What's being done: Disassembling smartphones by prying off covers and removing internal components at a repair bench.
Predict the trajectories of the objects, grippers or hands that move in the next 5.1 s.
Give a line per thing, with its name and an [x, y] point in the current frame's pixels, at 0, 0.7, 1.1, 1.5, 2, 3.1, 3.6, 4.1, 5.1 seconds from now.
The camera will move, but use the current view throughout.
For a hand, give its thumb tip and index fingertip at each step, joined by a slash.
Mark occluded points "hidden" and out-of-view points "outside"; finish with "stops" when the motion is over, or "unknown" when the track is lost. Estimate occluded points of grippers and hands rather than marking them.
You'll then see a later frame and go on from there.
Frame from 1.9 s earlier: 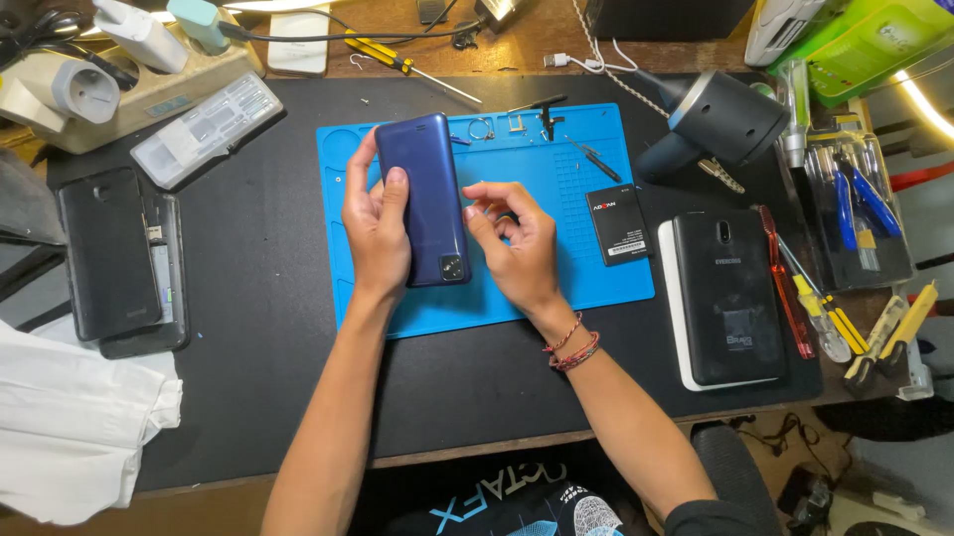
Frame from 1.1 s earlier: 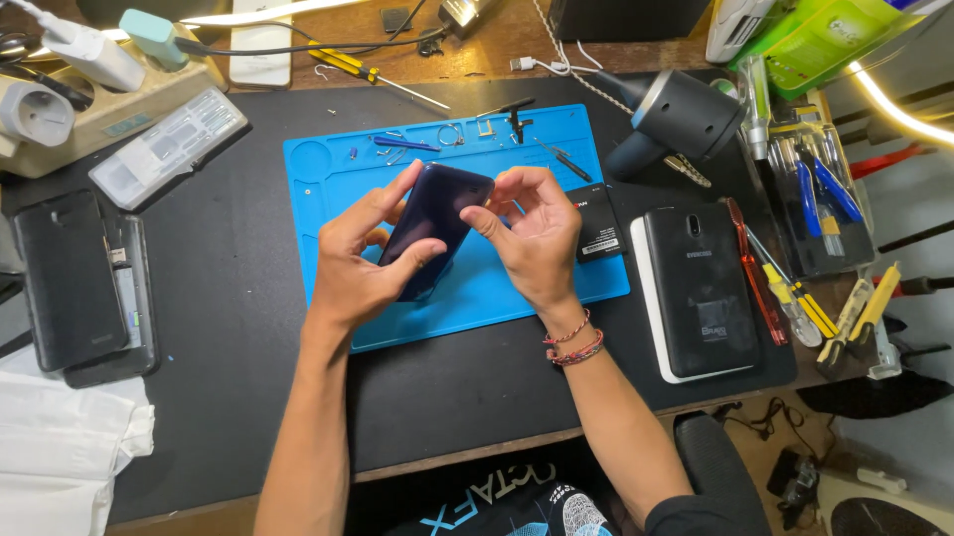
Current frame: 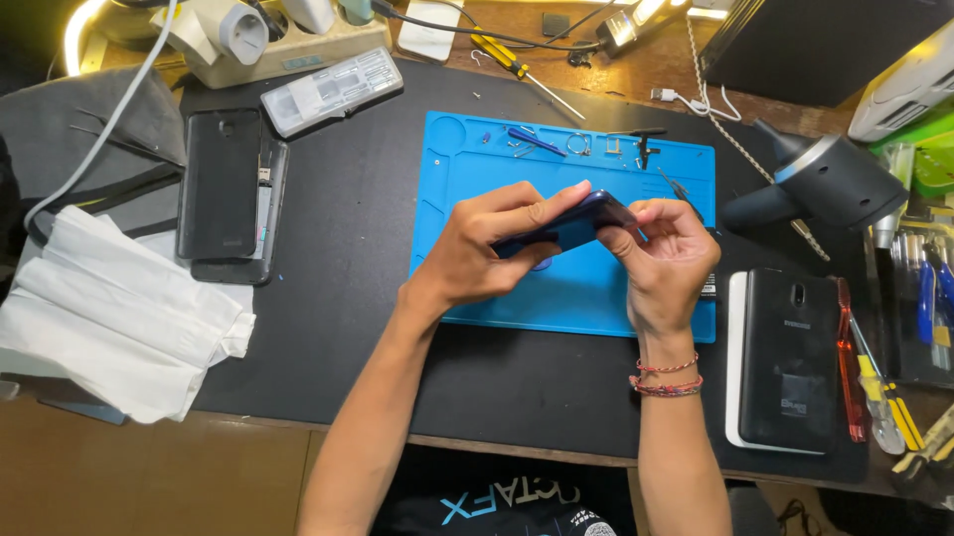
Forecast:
blue smartphone body with dark interior: [566, 226] [564, 228] [537, 229] [543, 232] [550, 231] [530, 200] [531, 199] [520, 180] [528, 207]
blue phone back cover: [566, 226] [564, 228] [537, 229] [543, 232] [550, 231] [530, 200] [531, 199] [520, 180] [528, 207]
blue triangular opening pick: [543, 264] [543, 264] [543, 264] [543, 264] [543, 264] [543, 264] [543, 264] [543, 264] [562, 235]
left hand: [562, 242]/[581, 190] [559, 243]/[582, 197] [533, 242]/[567, 201] [527, 243]/[564, 201] [529, 234]/[565, 190] [535, 244]/[523, 158] [526, 236]/[521, 166] [531, 215]/[507, 149] [535, 207]/[528, 159]
right hand: [602, 225]/[641, 218] [595, 220]/[635, 214] [566, 227]/[602, 215] [576, 234]/[612, 223] [584, 230]/[615, 224] [576, 219]/[595, 225] [649, 230]/[653, 223] [531, 271]/[548, 243] [567, 228]/[580, 215]

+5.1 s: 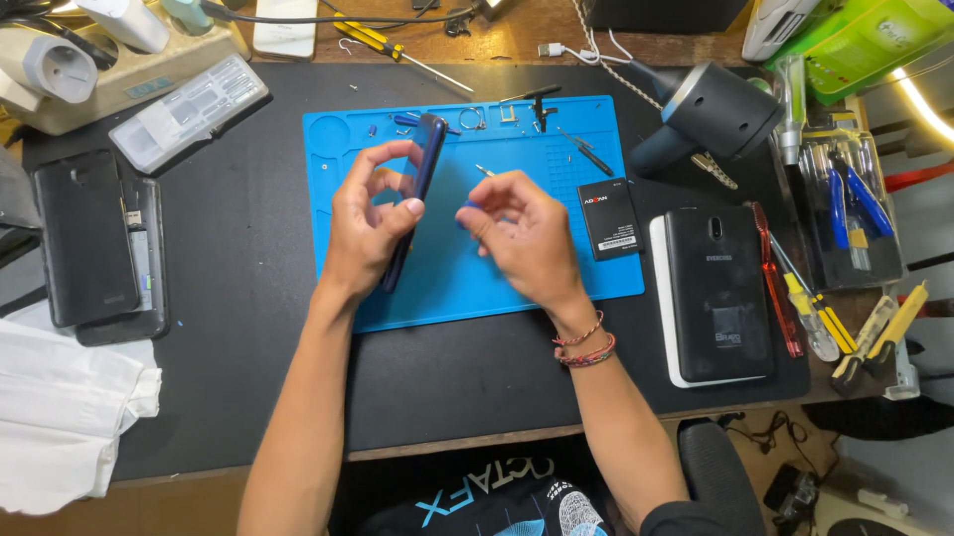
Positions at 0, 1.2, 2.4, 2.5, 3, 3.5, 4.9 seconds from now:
blue smartphone body with dark interior: [416, 199] [445, 209] [362, 181] [369, 183] [370, 181] [383, 196] [337, 178]
blue phone back cover: [416, 199] [445, 209] [359, 182] [364, 183] [365, 178] [380, 193] [332, 175]
blue triangular opening pick: [464, 220] [512, 173] [403, 250] [409, 243] [418, 234] [409, 266] [397, 257]
left hand: [419, 199]/[408, 149] [478, 236]/[423, 148] [325, 150]/[338, 127] [325, 148]/[338, 126] [401, 173]/[339, 116] [414, 191]/[366, 121] [377, 168]/[272, 113]
right hand: [459, 213]/[472, 197] [506, 175]/[519, 170] [401, 249]/[407, 231] [410, 236]/[416, 222] [417, 229]/[425, 218] [403, 269]/[426, 263] [390, 263]/[403, 258]

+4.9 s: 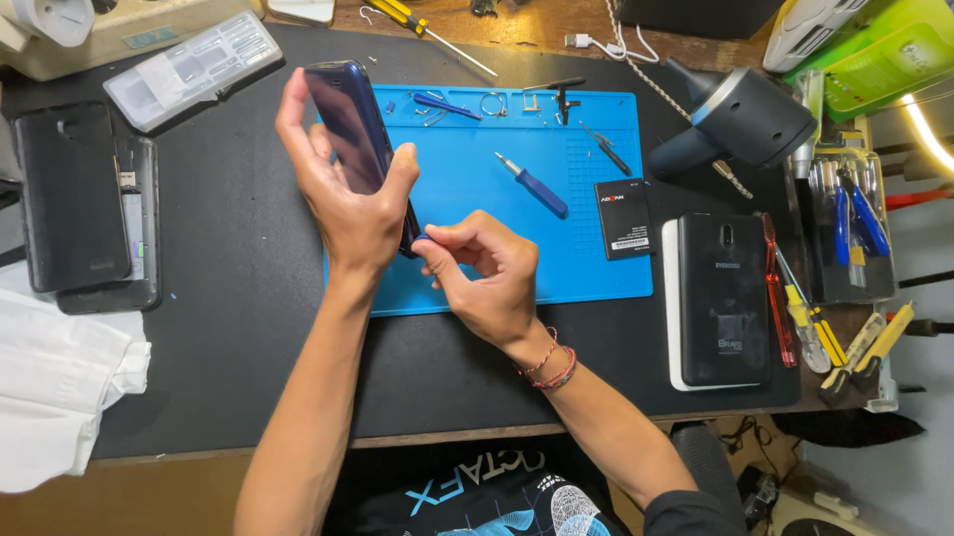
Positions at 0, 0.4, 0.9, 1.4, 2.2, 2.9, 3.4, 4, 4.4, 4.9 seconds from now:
blue smartphone body with dark interior: [367, 153] [359, 149] [370, 144] [388, 149] [463, 150] [468, 156] [473, 165] [463, 188] [456, 200] [440, 215]
blue phone back cover: [362, 150] [354, 150] [368, 143] [385, 149] [382, 159] [376, 167] [396, 178] [378, 176] [374, 180] [334, 161]
blue triangular opening pick: [422, 241] [436, 223] [451, 215] [443, 209] [481, 242] [509, 266] stops
left hand: [410, 146]/[303, 77] [399, 134]/[332, 100] [447, 176]/[317, 101] [437, 187]/[371, 94] [417, 186]/[371, 98] [404, 195]/[393, 99] [401, 176]/[412, 138] [313, 118]/[402, 112] [299, 121]/[408, 127] [323, 150]/[314, 137]
right hand: [416, 247]/[430, 244] [437, 222]/[446, 213] [450, 214]/[459, 202] [440, 214]/[452, 204] [451, 205]/[456, 195] [441, 225]/[456, 172] [464, 226]/[475, 203] [427, 251]/[457, 223] [427, 267]/[453, 232] [395, 294]/[436, 250]

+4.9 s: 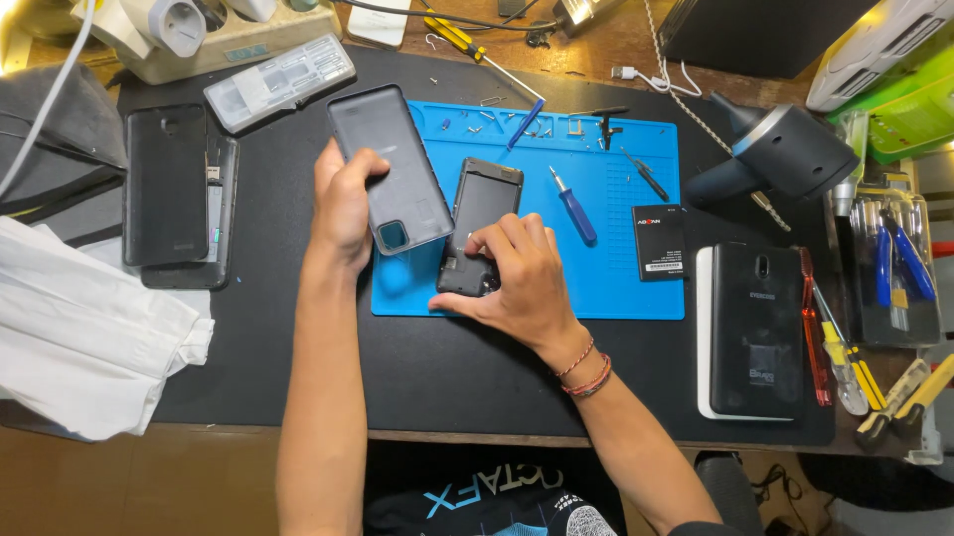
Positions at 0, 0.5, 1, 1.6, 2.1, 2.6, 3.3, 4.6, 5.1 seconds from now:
blue phone back cover: [391, 170] [413, 195] [429, 207] stops
black phone back cover: [165, 185] [165, 185] [165, 185] [165, 185] [165, 185] [163, 185] [183, 115] [173, 203] [143, 199]
black smartphone body with white label: [215, 217] [215, 217] [215, 217] [215, 217] [215, 217] [215, 217] [215, 217] [235, 203] [263, 205]
left hand: [383, 159]/[376, 147] [400, 185]/[388, 134] [405, 180]/[403, 157] [351, 202]/[347, 183] [100, 243]/[100, 220] [59, 307]/[67, 285] [40, 324]/[51, 294] [153, 297]/[148, 276] [84, 288]/[76, 284]
right hand: [434, 295]/[477, 256] [481, 307]/[498, 252] [514, 293]/[511, 261] [492, 244]/[490, 246] [257, 298]/[264, 302] [179, 253]/[167, 256] [155, 158]/[152, 166] [213, 288]/[187, 266] [250, 293]/[238, 253]

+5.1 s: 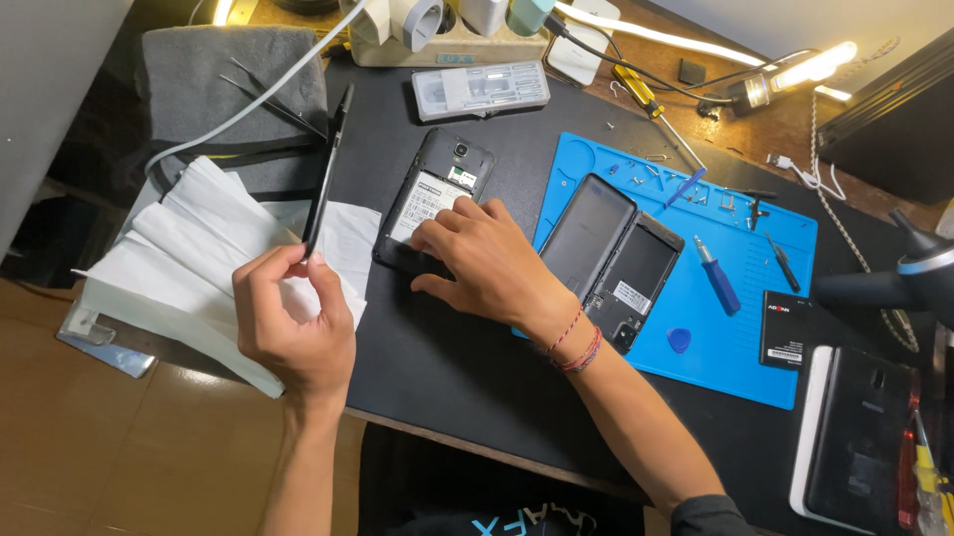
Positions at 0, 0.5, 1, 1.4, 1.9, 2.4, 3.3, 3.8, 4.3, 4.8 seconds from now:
black phone back cover: [328, 171] [319, 172] [354, 193] [344, 197] stops
stacked black and white tablets: [857, 438] [857, 438] [857, 438] [857, 438] [857, 438] [846, 433] [832, 425] [860, 451] stops
left hand: [303, 254]/[302, 250] [297, 259]/[298, 260] [332, 277]/[352, 262] [366, 293]/[403, 283] [736, 386]/[767, 404] [813, 418]/[834, 437] [796, 418]/[819, 435] [791, 413]/[812, 431] [789, 409]/[806, 430] [794, 411]/[802, 431]
right hand: [421, 288]/[424, 249] [424, 268]/[441, 255] [446, 257]/[453, 239] [498, 289]/[499, 257] [767, 393]/[782, 362] [860, 449]/[926, 403] [846, 450]/[925, 395] [866, 474]/outside [866, 468]/[932, 408] [840, 452]/[920, 396]

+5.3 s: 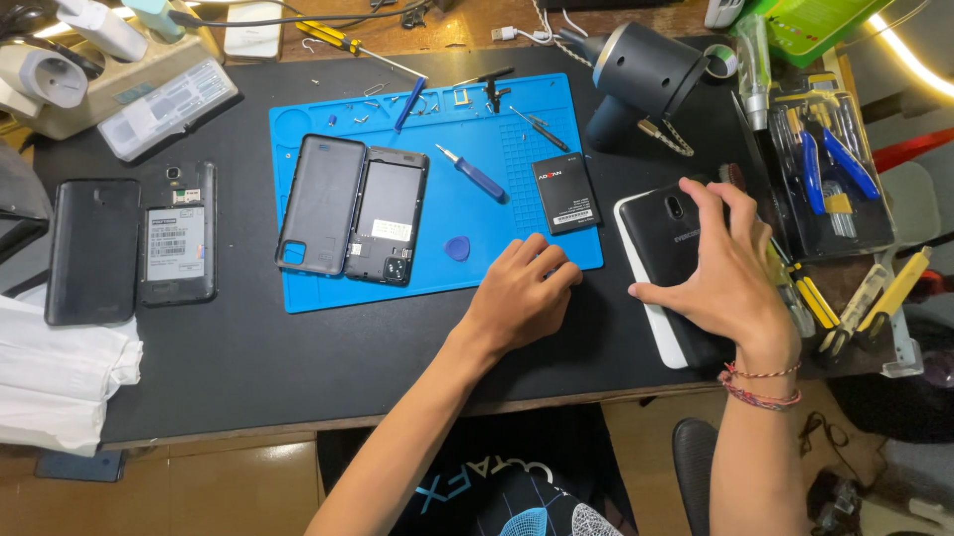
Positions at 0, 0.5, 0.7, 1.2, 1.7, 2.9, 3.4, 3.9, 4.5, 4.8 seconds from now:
stacked black and white tablets: [683, 274] [682, 275] [682, 273] [685, 271] [686, 272] [697, 261] [701, 275] outside [684, 264] [713, 224]
left hand: [559, 266]/[562, 281] [558, 267]/[562, 280] [561, 266]/[561, 281] [554, 266]/[561, 279] [550, 276]/[559, 291] [545, 282]/[557, 296] [542, 274]/[553, 289] [542, 287]/[553, 300] [535, 284]/[548, 298] [537, 282]/[551, 292]
right hand: [636, 295]/[684, 181] [642, 296]/[677, 186] [640, 296]/[674, 186] [630, 293]/[696, 182] [628, 295]/[719, 174] [635, 288]/[762, 182] [682, 240]/[718, 235] outside [709, 226]/[704, 206] [739, 182]/[749, 164]

